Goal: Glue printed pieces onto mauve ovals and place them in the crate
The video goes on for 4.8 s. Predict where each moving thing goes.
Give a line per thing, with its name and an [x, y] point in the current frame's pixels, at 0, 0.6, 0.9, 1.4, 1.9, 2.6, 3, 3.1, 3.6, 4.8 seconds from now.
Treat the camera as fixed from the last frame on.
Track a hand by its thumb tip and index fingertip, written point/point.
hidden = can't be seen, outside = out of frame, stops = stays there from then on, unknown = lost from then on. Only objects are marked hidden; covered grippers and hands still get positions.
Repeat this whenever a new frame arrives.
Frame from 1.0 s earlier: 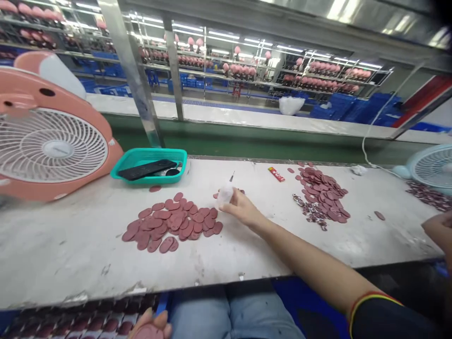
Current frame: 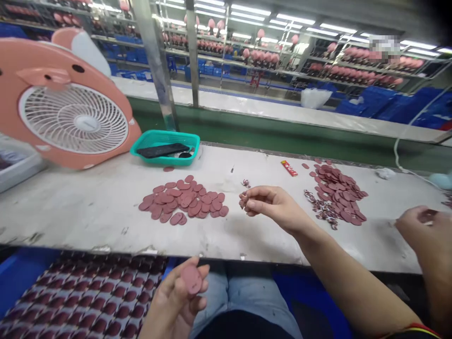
mauve oval: [191, 280] [199, 292] [198, 293] [195, 294] [194, 296] [184, 300] [182, 301] [182, 302] [181, 301] [144, 270]
small printed piece: [244, 200] [194, 290] [191, 294] [185, 301] [178, 309] [163, 320] [160, 324] [160, 325] [156, 329] [105, 310]
left hand: [193, 271]/[195, 261] [191, 284]/[208, 277] [190, 285]/[207, 280] [190, 285]/[208, 279] [187, 292]/[203, 280] [175, 303]/[195, 282] [179, 299]/[192, 281] [179, 300]/[193, 282] [179, 302]/[192, 283] [143, 286]/[146, 286]
right hand: [243, 201]/[240, 200] [209, 297]/[205, 285] [205, 302]/[200, 293] [203, 303]/[198, 299] [200, 307]/[194, 308] [194, 310]/[181, 304] [190, 315]/[181, 310] [189, 314]/[181, 311] [187, 312]/[184, 316] [150, 287]/[137, 287]

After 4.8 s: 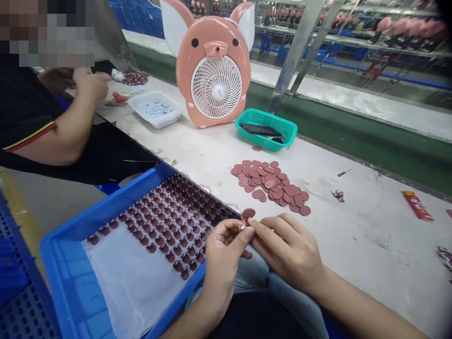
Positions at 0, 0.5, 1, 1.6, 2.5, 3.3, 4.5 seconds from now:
clear glue bottle: [326, 184] [326, 184] [326, 184] [326, 184] [299, 233] [417, 291] [415, 311]
mauve oval: [248, 215] [144, 254] [154, 258] [158, 241] hidden hidden hidden
small printed piece: [242, 225] [148, 249] [146, 263] hidden hidden hidden hidden
mauve oval: [258, 194] [258, 194] [258, 194] [258, 194] [278, 248] [284, 241] [284, 249]
left hand: [253, 225]/[243, 226] [160, 245]/[156, 247] [152, 256]/[153, 255] [160, 239]/[155, 232] [266, 244]/[279, 243] [293, 232]/[285, 221] [287, 246]/[283, 230]
right hand: [255, 230]/[248, 224] [264, 253]/[258, 248] [290, 234]/[287, 231] [323, 193]/[346, 177] [284, 235]/[281, 232] outside/[390, 259] [424, 324]/[391, 271]

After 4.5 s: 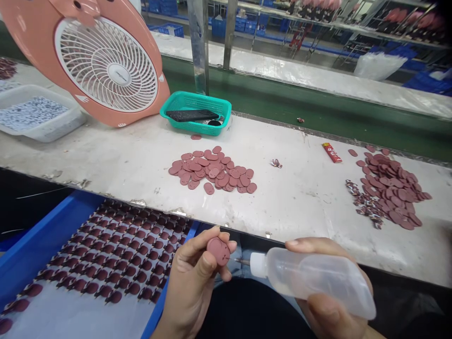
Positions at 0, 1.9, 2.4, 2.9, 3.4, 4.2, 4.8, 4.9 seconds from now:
clear glue bottle: [314, 279] [266, 133] [255, 144] stops
mauve oval: [218, 251] hidden hidden hidden [207, 258] [211, 259] [209, 257] [208, 256]
small printed piece: [276, 164] hidden [276, 160] [268, 158] [226, 244] [214, 260] [212, 264] [211, 264]
right hand: [317, 297]/[294, 247] [255, 132]/[253, 130] [278, 158]/[282, 156] [267, 158]/[268, 156] [232, 248]/[217, 241] [218, 268]/[209, 268] stops

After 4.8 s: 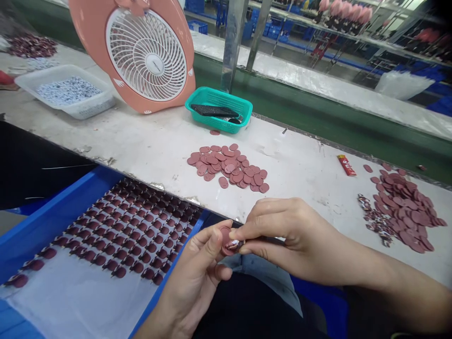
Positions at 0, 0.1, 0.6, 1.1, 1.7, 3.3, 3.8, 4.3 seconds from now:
mauve oval: [227, 240] [226, 239] [226, 241] [225, 244] [221, 240] hidden [117, 289] [124, 284]
small printed piece: [234, 245] [233, 245] [232, 249] [230, 246] [228, 248] hidden [103, 299] [115, 294]
small printed piece: hidden hidden hidden [260, 111] [260, 111] [307, 117] hidden hidden
right hand: [241, 247]/[231, 246] [241, 248]/[231, 247] [239, 251]/[230, 250] [240, 261]/[222, 240] [235, 250]/[228, 251] [301, 114]/[305, 113] unknown

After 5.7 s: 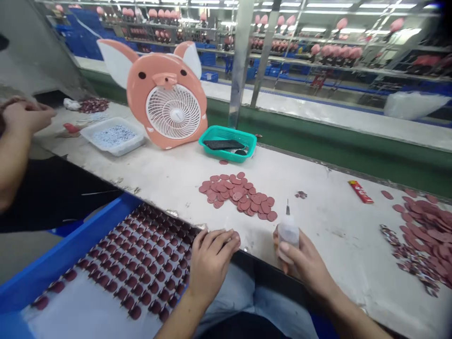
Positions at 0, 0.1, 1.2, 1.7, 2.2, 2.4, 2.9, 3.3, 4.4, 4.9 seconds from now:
clear glue bottle: [287, 237] [280, 251] [299, 265] [331, 313] [319, 305] [321, 308] [323, 306] [325, 306] [290, 171] [277, 173]
mauve oval: [234, 236] [236, 238] [224, 266] [233, 277] [234, 277] [233, 278] [232, 279] [232, 279] hidden hidden
left hand: [232, 245]/[242, 239] [234, 247]/[244, 244] [222, 272]/[223, 253] [234, 289]/[230, 261] [237, 291]/[232, 262] [236, 291]/[231, 263] [235, 291]/[230, 263] [233, 293]/[229, 265] unknown
right hand: [276, 234]/[275, 236] [262, 252]/[265, 254] [289, 270]/[288, 247] [334, 335]/[308, 281] [324, 329]/[301, 276] [321, 330]/[299, 275] [325, 324]/[303, 273] [325, 320]/[303, 271] [286, 171]/[279, 168] [297, 180]/[295, 176]

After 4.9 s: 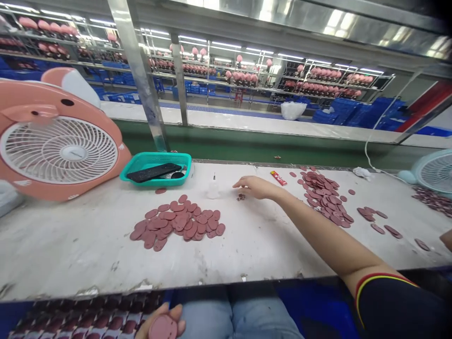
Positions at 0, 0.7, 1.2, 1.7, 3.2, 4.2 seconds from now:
small printed piece: [242, 197] [223, 299] [210, 324] [210, 330] outside outside
right hand: [233, 190]/[231, 187] [223, 302]/[215, 296] outside/[211, 334] outside outside outside

